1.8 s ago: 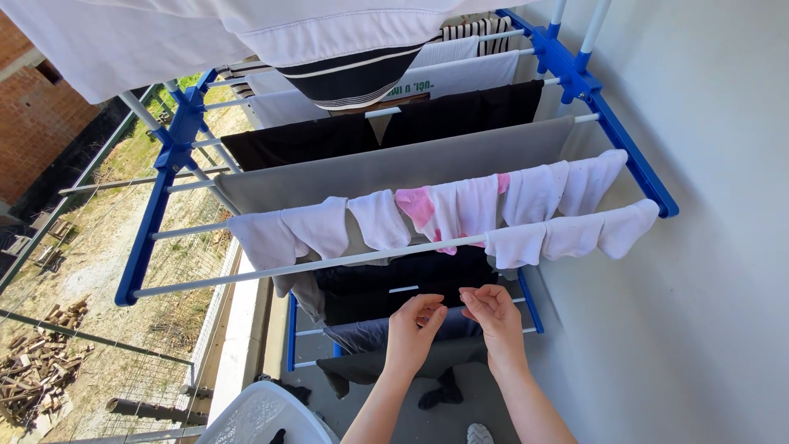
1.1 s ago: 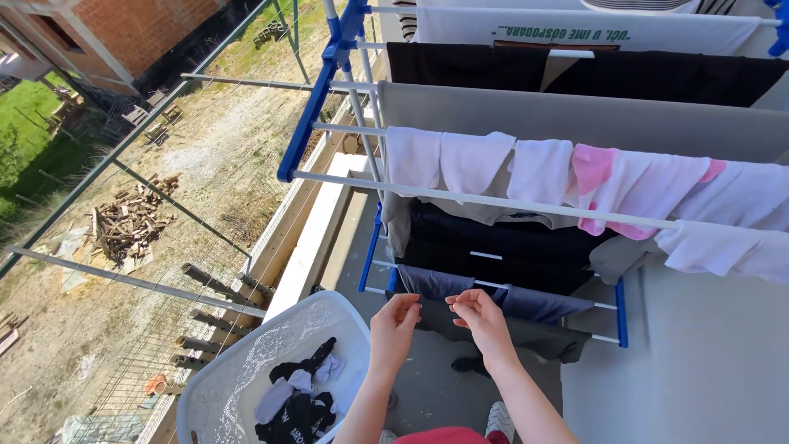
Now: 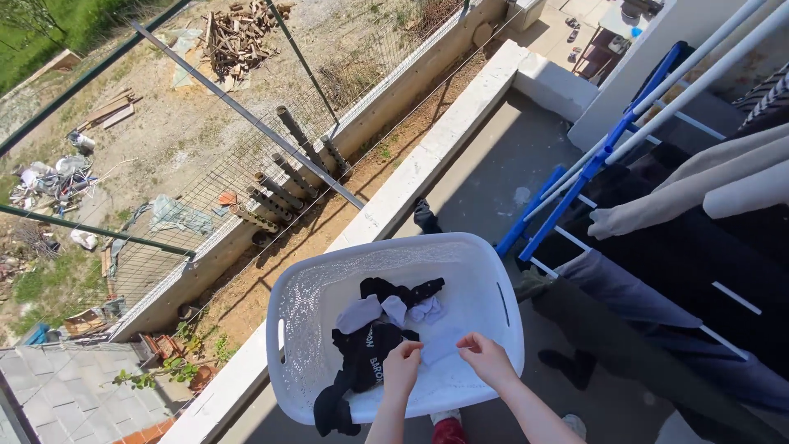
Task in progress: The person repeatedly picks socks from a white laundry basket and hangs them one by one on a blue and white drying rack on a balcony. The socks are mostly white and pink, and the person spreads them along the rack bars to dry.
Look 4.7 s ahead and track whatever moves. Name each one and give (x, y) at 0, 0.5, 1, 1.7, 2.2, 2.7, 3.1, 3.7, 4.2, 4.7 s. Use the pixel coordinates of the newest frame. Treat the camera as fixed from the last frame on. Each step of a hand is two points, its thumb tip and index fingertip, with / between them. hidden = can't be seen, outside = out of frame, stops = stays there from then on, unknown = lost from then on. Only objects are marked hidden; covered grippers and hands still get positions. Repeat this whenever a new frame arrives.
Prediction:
white ankle sock: (427, 310) (427, 310) (430, 312) (474, 302) (645, 337) outside outside outside outside outside
white sock: (750, 192) (750, 192) (750, 192) (750, 192) (750, 192) (750, 192) (750, 192) (750, 192) (750, 192) outside
left hand: (415, 350)/(425, 347) (427, 335)/(430, 327) (427, 329)/(423, 318) (427, 300)/(431, 297) (555, 320)/(546, 308) (717, 373)/(682, 398) outside outside outside outside
right hand: (461, 349)/(457, 349) (449, 329)/(438, 317) (440, 330)/(441, 318) (527, 289)/(521, 279) (684, 340)/(696, 337) outside outside outside outside outside

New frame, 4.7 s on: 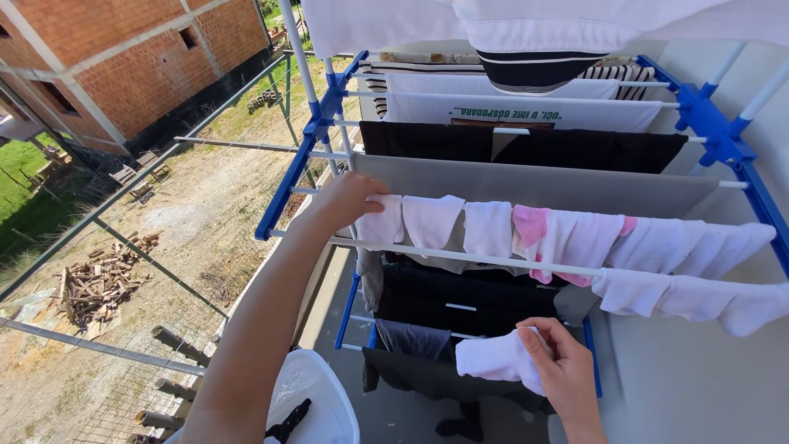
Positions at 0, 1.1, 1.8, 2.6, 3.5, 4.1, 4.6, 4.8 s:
white ankle sock: (497, 358) (514, 353) (517, 362) (478, 276) (437, 193) (435, 196) (432, 223) (429, 225)
white sock: (380, 222) (322, 223) (314, 212) stops
white sock: (430, 221) (430, 221) (393, 217) (355, 209) stops
left hand: (379, 205)/(387, 199) (374, 216)/(384, 182) (376, 207)/(375, 200) (469, 301)/(484, 250) (425, 237)/(414, 234) (419, 215)/(409, 205) (434, 222)/(441, 203) (434, 219)/(441, 201)
right hand: (524, 330)/(518, 332) (530, 331)/(525, 331) (531, 340)/(527, 339) (490, 230)/(490, 225) (422, 137)/(429, 130) (485, 189)/(491, 182) (453, 222)/(455, 198) (442, 224)/(440, 205)

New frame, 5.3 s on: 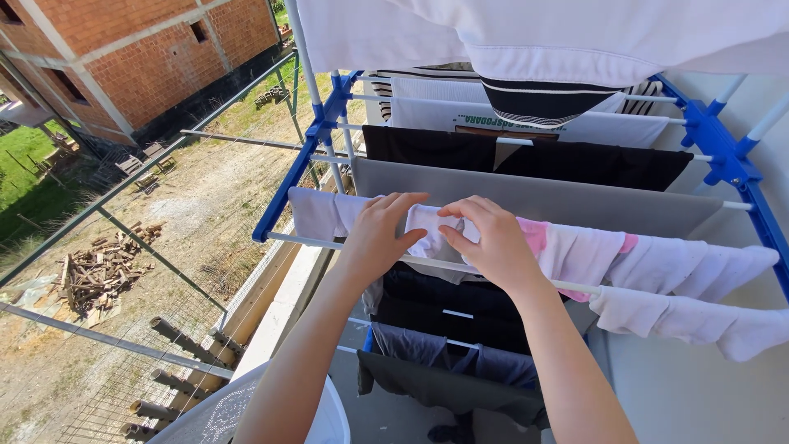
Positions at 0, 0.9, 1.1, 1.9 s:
left hand: (423, 232)/(429, 197) (245, 367)/(239, 348) (208, 403)/(202, 385) outside
right hand: (443, 234)/(440, 220) (290, 362)/(284, 358) (256, 389)/(253, 384) (261, 434)/(260, 436)

